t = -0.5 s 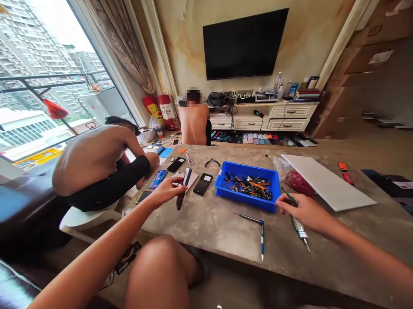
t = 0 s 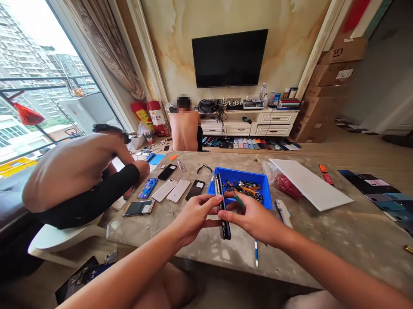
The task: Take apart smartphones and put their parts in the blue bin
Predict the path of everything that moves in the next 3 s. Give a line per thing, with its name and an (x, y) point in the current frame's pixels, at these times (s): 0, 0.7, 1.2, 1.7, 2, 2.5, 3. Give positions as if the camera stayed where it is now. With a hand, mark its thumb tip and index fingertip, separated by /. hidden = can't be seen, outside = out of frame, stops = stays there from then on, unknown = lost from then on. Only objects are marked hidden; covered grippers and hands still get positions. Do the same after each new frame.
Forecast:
smartphone body with exposed silver interior: (221, 206) (198, 199) (207, 226) (213, 226) (215, 235) stops
dark blue phone back cover: (225, 207) (227, 200) (233, 199) (231, 203) (226, 206) (232, 212) (234, 211)
green-handled pry tool: (239, 203) (252, 206) (256, 206) (254, 210) (250, 207) (261, 197) (262, 194)
orange flex cable: hidden (225, 193) (233, 193) (230, 195) (226, 199) (237, 203) (238, 202)
left hand: (225, 196)/(227, 202) (194, 181)/(212, 190) (211, 208)/(216, 220) (217, 202)/(217, 206) (227, 190)/(228, 191) (237, 190)/(236, 190) (238, 189)/(237, 188)
right hand: (218, 213)/(218, 200) (230, 199)/(234, 203) (236, 199)/(240, 201) (232, 203)/(237, 206) (229, 198)/(231, 205) (239, 188)/(244, 196) (240, 186)/(240, 194)

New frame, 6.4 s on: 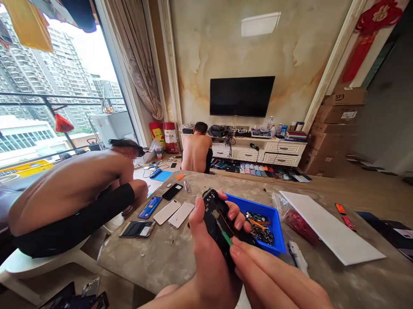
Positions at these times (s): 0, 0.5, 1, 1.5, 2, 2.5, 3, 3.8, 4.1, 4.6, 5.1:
dark blue phone back cover: (221, 228) (220, 224) (218, 222) (216, 224) (218, 218) (222, 220) (222, 216) (215, 205) (219, 209) (217, 211) (218, 207)
green-handled pry tool: hidden (225, 236) (224, 232) (222, 234) (222, 228) (266, 256) (229, 226) (256, 260) (262, 246) (223, 217) (224, 215)
orange flex cable: (220, 222) (219, 219) (219, 217) (214, 219) (216, 214) (220, 213) (221, 212) hidden hidden (217, 206) (218, 203)
left hand: (200, 195)/(225, 202) (200, 193)/(219, 198) (200, 193)/(219, 199) (191, 197)/(214, 199) (197, 190)/(218, 196) (197, 194)/(218, 195) (204, 190)/(220, 194) (204, 184)/(220, 193) (205, 187)/(215, 191) (198, 192)/(215, 191) (205, 187)/(217, 190)

